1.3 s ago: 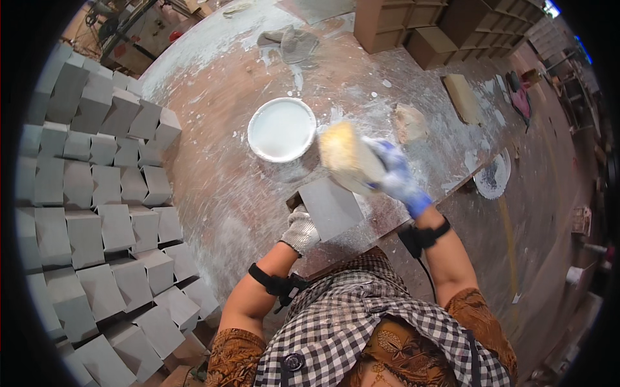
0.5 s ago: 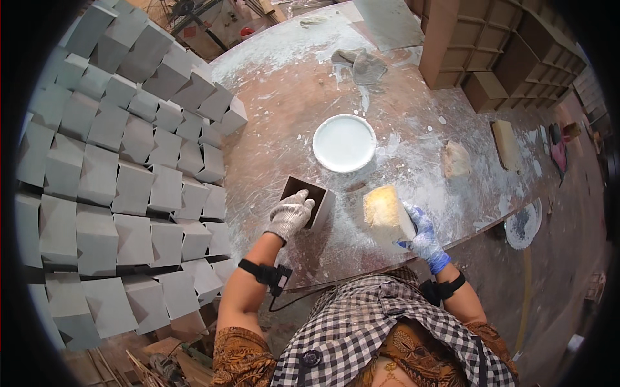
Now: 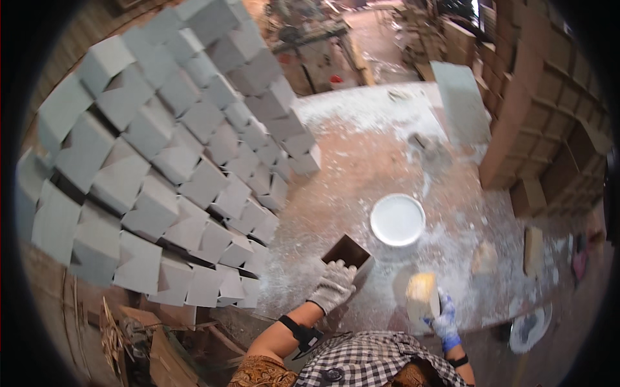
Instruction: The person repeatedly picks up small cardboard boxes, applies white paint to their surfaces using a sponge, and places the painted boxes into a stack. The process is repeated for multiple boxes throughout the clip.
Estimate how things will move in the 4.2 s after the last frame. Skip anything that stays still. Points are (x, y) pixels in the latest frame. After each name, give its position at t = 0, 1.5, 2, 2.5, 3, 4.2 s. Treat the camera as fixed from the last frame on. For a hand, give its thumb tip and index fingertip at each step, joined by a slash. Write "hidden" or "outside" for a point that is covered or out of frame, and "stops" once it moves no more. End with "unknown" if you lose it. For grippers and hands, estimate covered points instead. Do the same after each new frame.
white-painted small box: (348, 259) (185, 6) (183, 6) hidden hidden hidden
yellow sponge block: (422, 296) (391, 266) (392, 268) (412, 283) (501, 289) (528, 277)
left hand: (354, 287)/(350, 274) outside outside (351, 232)/(357, 215) (401, 286)/(404, 280) (531, 208)/(524, 179)
right hand: (422, 316)/(436, 289) (384, 289)/(403, 261) (385, 288)/(405, 264) (402, 302)/(428, 276) (490, 299)/(518, 287) (514, 294)/(533, 282)

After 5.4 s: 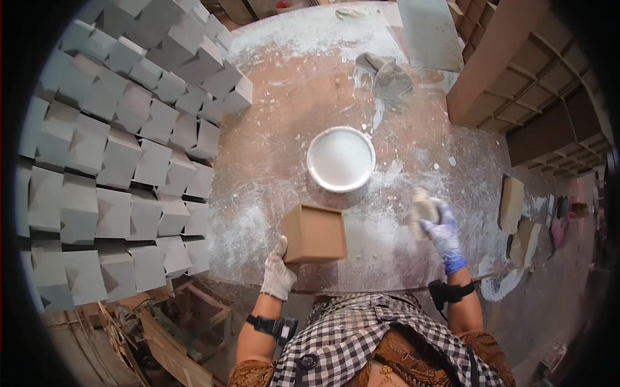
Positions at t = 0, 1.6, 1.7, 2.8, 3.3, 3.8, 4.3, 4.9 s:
crumpled beige paint rag: (421, 213) (312, 260) (316, 262) (346, 261) (331, 220) (351, 252) (356, 227) (324, 257)
left hand: (284, 240)/(293, 237) (287, 235)/(299, 233) (288, 235)/(299, 233) (290, 228)/(301, 229) (291, 229)/(302, 229) (297, 230)/(306, 231) (293, 232)/(305, 232) (293, 232)/(305, 231)
right hand: (423, 222)/(430, 201) (317, 257)/(309, 249) (322, 259)/(312, 252) (351, 261)/(342, 257) (343, 228)/(332, 223) (357, 256)/(353, 253) (359, 221)/(355, 212) (332, 259)/(318, 252)

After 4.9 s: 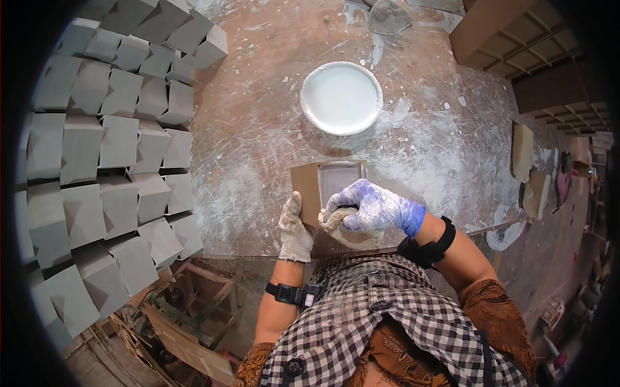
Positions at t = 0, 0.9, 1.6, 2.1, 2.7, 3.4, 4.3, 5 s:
small brown cardboard box: (327, 193) (328, 192) (331, 189) (347, 162) (339, 167) (332, 187) (327, 189) (330, 185)
crumpled beige paint rag: (341, 222) (356, 179) (347, 172) (362, 211) (364, 210) (389, 205) (358, 178) (367, 200)
left hand: (292, 194)/(306, 190) (295, 194)/(308, 192) (298, 190)/(312, 189) (331, 181)/(324, 164) (325, 184)/(329, 172) (296, 193)/(307, 192) stops
right hand: (347, 221)/(328, 215) (354, 157)/(351, 151) (349, 170)/(335, 158) (369, 212)/(347, 218) (383, 219)/(358, 226) (403, 217)/(383, 213) (374, 185)/(352, 182) (381, 214)/(372, 211)

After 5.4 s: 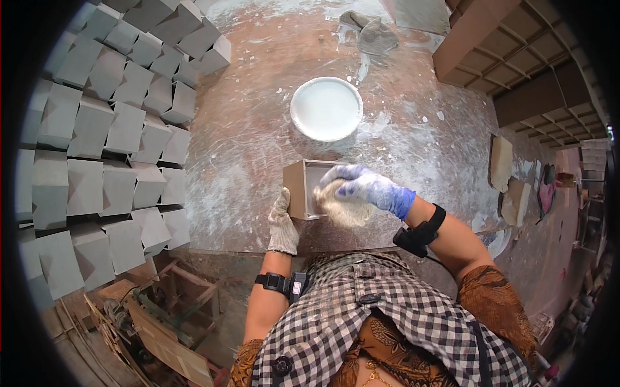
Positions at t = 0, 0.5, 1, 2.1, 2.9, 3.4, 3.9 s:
small brown cardboard box: (313, 190) (315, 189) (311, 190) (304, 177) (318, 174) (324, 180) (330, 179)
crumpled beige paint rag: (341, 204) (339, 184) (330, 195) (350, 114) (346, 121) (332, 171) (348, 151)
left hand: (283, 190)/(294, 189) (282, 192)/(295, 190) (284, 191)/(295, 189) (277, 167)/(287, 161) (316, 180)/(318, 170) (329, 193)/(327, 180) (321, 197)/(318, 193)
right hand: (340, 192)/(325, 184) (343, 170)/(338, 165) (327, 193)/(311, 187) (357, 119)/(350, 104) (348, 123)/(346, 115) (352, 184)/(324, 168) (358, 171)/(340, 155)

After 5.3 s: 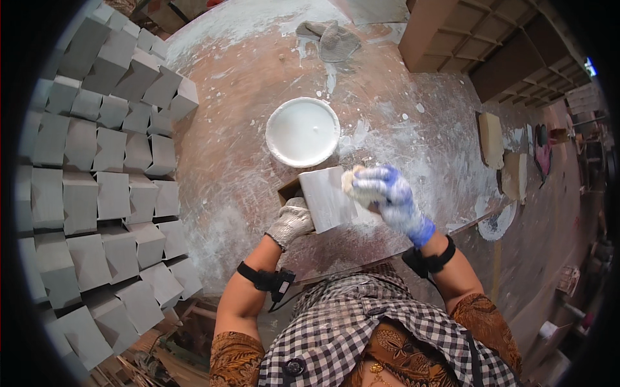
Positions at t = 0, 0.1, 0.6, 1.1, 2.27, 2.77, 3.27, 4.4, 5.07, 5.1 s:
crumpled beige paint rag: (357, 185) (349, 174) (337, 242) (342, 250) (340, 259) (332, 166) (334, 173) (342, 233) (323, 178) (307, 175)
left hand: (323, 218)/(320, 207) (319, 221)/(316, 211) (320, 220)/(317, 210) (314, 222)/(310, 213) (307, 218)/(311, 206) (312, 219)/(315, 208) (316, 227)/(321, 212) (322, 222)/(323, 206) stops
right hand: (364, 205)/(353, 190) (358, 188)/(347, 173) (353, 252)/(331, 241) (355, 261)/(340, 250) (360, 268)/(338, 259) (346, 188)/(326, 180) (338, 193)/(326, 184) (356, 236)/(332, 230) (326, 209)/(314, 195) (317, 202)/(305, 185)

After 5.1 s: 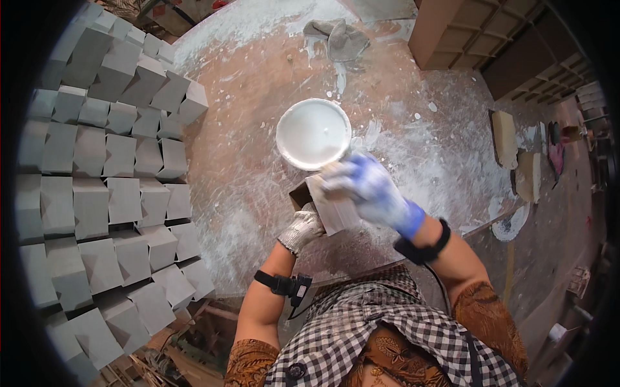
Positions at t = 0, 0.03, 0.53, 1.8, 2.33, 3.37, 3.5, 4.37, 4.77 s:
small brown cardboard box: (325, 203) (325, 205) (329, 199) (327, 200) (336, 194) (327, 198) (327, 200) (335, 217) (333, 215)
crumpled beige paint rag: (332, 180) (316, 177) (358, 228) (330, 222) (342, 235) (347, 191) (363, 248) (353, 180) (358, 182)
left hand: (332, 221)/(333, 205) (332, 220)/(333, 203) (331, 206)/(335, 202) (330, 230)/(329, 220) (336, 217)/(336, 208) (326, 224)/(328, 211) (321, 225)/(325, 211) (333, 235)/(330, 227) (332, 231)/(331, 223)
right hand: (336, 211)/(323, 198) (327, 204)/(314, 187) (369, 252)/(350, 242) (336, 208)/(319, 201) (366, 247)/(335, 239) (353, 206)/(346, 187) (374, 252)/(359, 247) (363, 191)/(354, 177) (361, 198)/(355, 186)

